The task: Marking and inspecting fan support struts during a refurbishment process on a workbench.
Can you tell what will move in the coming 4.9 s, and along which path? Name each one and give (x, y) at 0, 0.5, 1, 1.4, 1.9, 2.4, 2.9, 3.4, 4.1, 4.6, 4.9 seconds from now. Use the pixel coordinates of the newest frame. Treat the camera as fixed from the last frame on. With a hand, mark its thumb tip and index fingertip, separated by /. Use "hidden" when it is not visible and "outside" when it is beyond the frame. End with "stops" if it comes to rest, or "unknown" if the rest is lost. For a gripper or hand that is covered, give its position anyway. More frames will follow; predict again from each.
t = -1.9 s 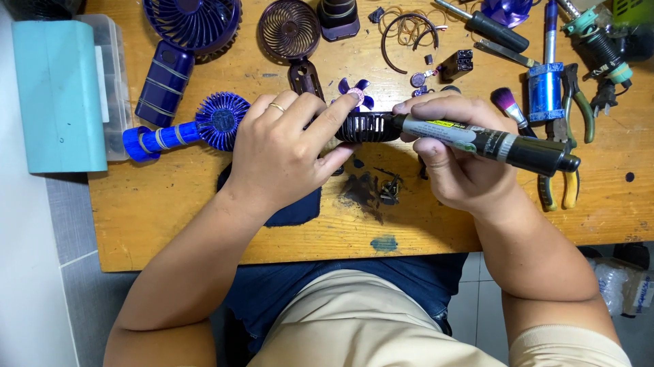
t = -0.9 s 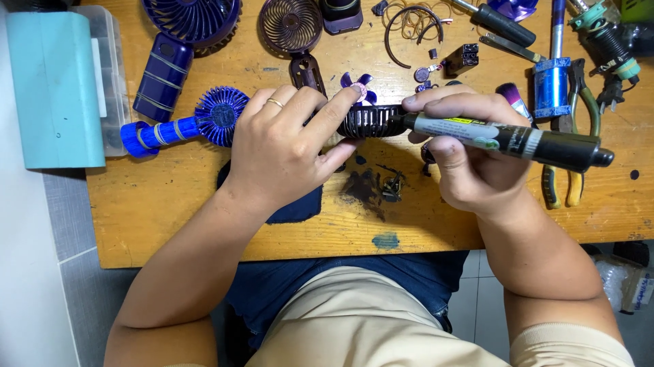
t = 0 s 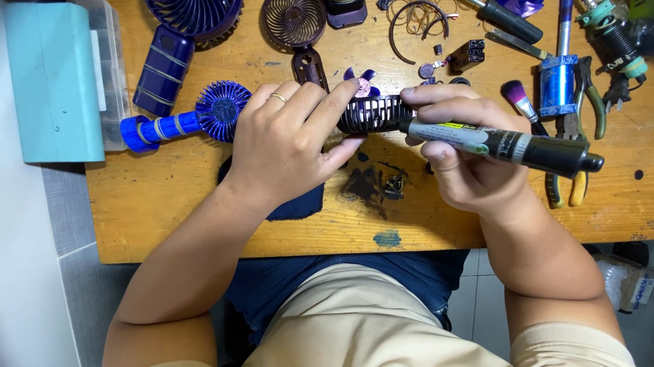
black and grey marker pen: (499, 144) (498, 147) (499, 154) (492, 151) (487, 156) (475, 160) (506, 142) (476, 158) (486, 157) (512, 143) (514, 141)
left hand: (359, 134)/(354, 82) (364, 134)/(352, 84) (368, 141)/(348, 86) (370, 144)/(348, 87) (371, 147)/(349, 88) (371, 148)/(350, 90) (371, 145)/(349, 89) (370, 144)/(348, 89) (371, 144)/(351, 90) stops
right hand: (431, 148)/(424, 114) (432, 149)/(424, 113) (434, 153)/(428, 115) (427, 151)/(421, 114) (421, 158)/(418, 119) (413, 162)/(409, 126) (437, 145)/(429, 111) (414, 161)/(411, 122) (419, 159)/(420, 118) (444, 146)/(436, 108) (445, 150)/(432, 115)

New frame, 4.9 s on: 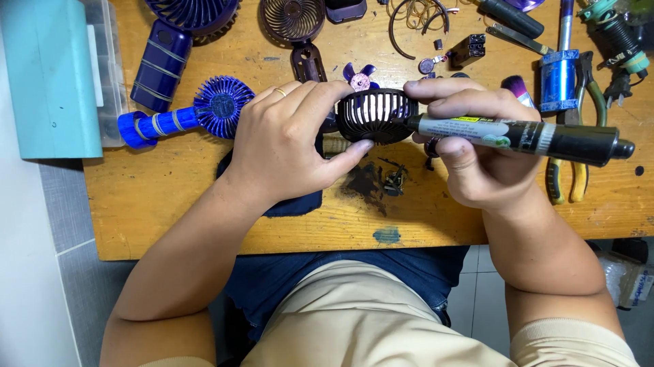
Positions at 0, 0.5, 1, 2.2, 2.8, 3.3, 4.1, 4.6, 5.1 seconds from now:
black and grey marker pen: (516, 136) (516, 141) (519, 147) (523, 151) (522, 147) (520, 145) (529, 138) stops
left hand: (368, 138)/(351, 90) (368, 136)/(352, 90) (366, 137)/(351, 95) (363, 141)/(351, 102) (363, 141)/(351, 105) (362, 140)/(350, 104) (366, 135)/(346, 99) stops
right hand: (446, 144)/(433, 109) (444, 147)/(434, 109) (445, 153)/(434, 114) (449, 158)/(435, 121) (450, 150)/(438, 114) (445, 150)/(432, 119) (459, 138)/(450, 98) (458, 145)/(446, 108) (456, 145)/(443, 111)

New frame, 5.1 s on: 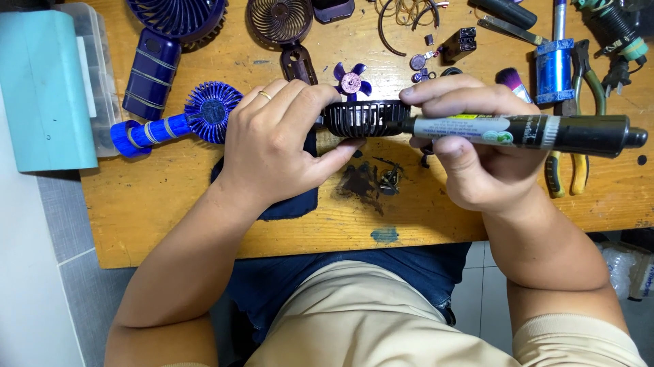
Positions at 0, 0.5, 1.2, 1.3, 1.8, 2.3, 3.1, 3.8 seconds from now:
black and grey marker pen: (519, 131) (521, 136) (503, 147) (509, 144) (499, 150) (485, 154) (473, 161) (474, 163)
left hand: (359, 133)/(332, 99) (360, 132)/(335, 92) (358, 135)/(332, 90) (359, 135)/(333, 89) stops
right hand: (442, 143)/(429, 108) (454, 146)/(441, 104) (433, 151)/(423, 112) (440, 148)/(429, 108) (431, 153)/(422, 110) (418, 155)/(414, 114) (407, 161)/(406, 121) (408, 162)/(407, 119)

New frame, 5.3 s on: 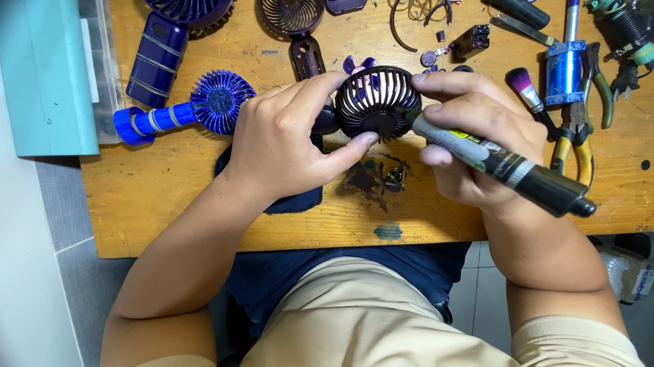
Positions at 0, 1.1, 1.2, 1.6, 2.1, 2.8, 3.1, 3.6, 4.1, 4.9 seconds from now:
black handheld fan housing with grille: (374, 103) (376, 106) (376, 106) (376, 107) (377, 109) (377, 112) (377, 114) (377, 118) (376, 121) (364, 88)
black and grey marker pen: (496, 162) (531, 141) (528, 147) (535, 150) (545, 136) (540, 149) (543, 149) (547, 147) (546, 146) (439, 161)
left hand: (370, 132)/(345, 75) (371, 134)/(346, 81) (369, 133)/(346, 80) (370, 137)/(345, 85) (371, 133)/(352, 83) (366, 136)/(346, 90) (368, 138)/(344, 93) (367, 140)/(346, 97) (368, 141)/(347, 98) (361, 117)/(330, 72)
right hand: (428, 155)/(429, 113) (462, 143)/(452, 99) (454, 149)/(448, 106) (457, 148)/(451, 106) (473, 140)/(461, 100) (460, 151)/(451, 106) (462, 152)/(451, 108) (465, 153)/(455, 109) (465, 149)/(454, 105) (453, 153)/(426, 138)

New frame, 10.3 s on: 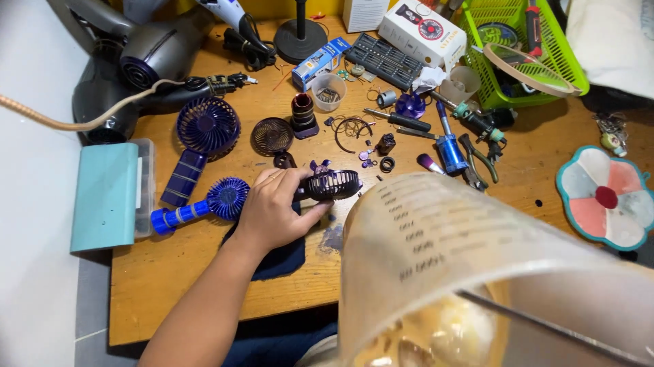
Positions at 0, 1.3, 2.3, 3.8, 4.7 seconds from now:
black and grey marker pen: hidden (373, 222) (384, 221) (373, 153) (368, 168)

